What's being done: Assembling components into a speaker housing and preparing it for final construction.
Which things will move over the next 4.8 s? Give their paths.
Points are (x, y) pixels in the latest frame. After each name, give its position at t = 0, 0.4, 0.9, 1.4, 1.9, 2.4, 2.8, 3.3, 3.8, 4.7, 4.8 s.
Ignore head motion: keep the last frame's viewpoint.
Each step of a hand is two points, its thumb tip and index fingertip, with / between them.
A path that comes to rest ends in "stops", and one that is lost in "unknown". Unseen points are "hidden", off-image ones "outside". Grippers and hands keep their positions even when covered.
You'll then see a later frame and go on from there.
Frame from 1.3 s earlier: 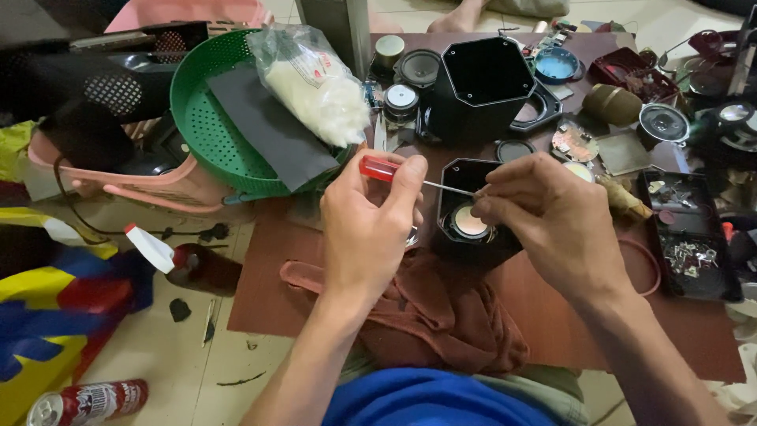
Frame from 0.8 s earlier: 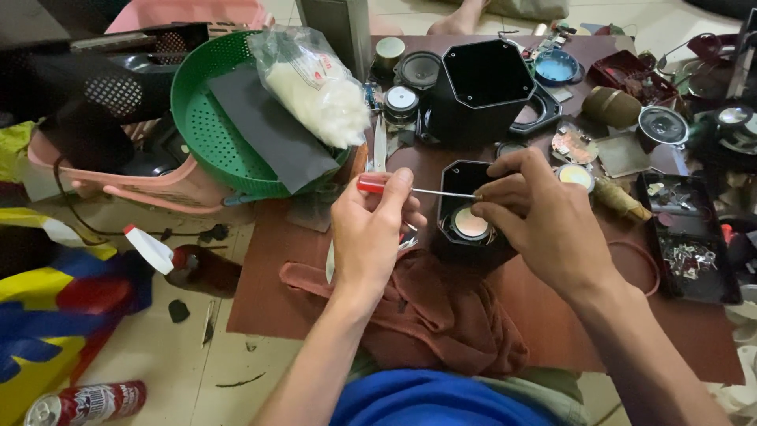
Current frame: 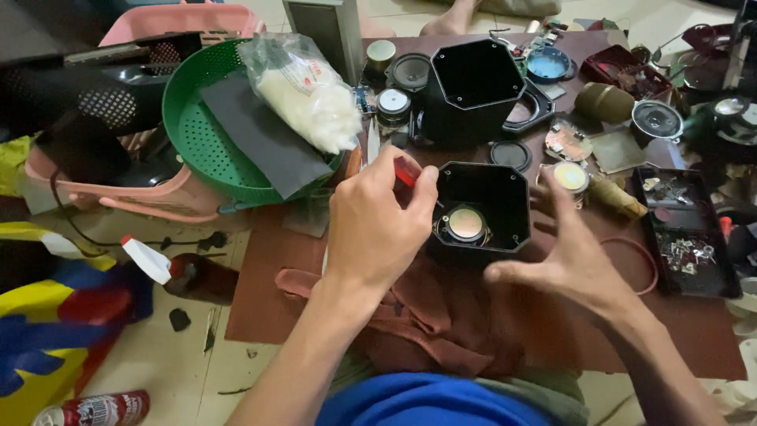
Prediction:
red-handled screwdriver: (414, 180) (409, 185) (399, 200) (397, 189) (401, 170) (411, 182) stops
left hand: (433, 169)/(413, 178) (430, 171)/(413, 179) (411, 189)/(397, 195) (386, 176)/(392, 184) (390, 156)/(393, 163) (393, 168)/(399, 171) (398, 175)/(402, 177) (396, 176)/(407, 182) stops
right hand: (492, 270)/(553, 158) (500, 190)/(514, 177) (457, 214)/(457, 206) (448, 229)/(443, 216) (449, 204)/(442, 192) (506, 176)/(500, 167) (504, 182)/(497, 175) stops

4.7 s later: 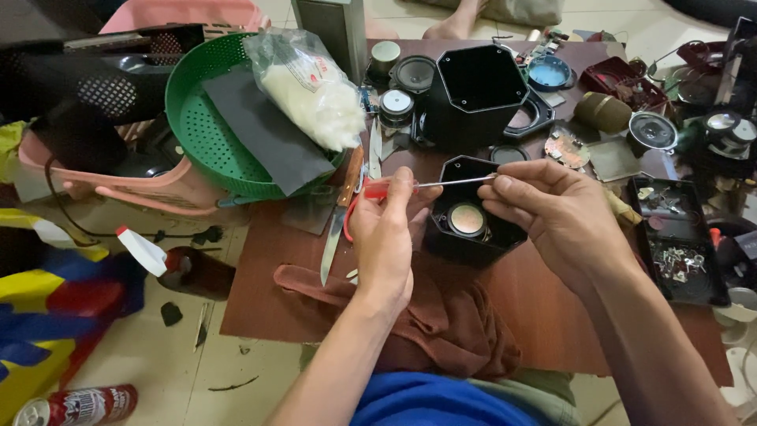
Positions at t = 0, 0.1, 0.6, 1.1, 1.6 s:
left hand: (400, 171)/(412, 181) (399, 172)/(411, 181) (413, 171)/(412, 177) stops

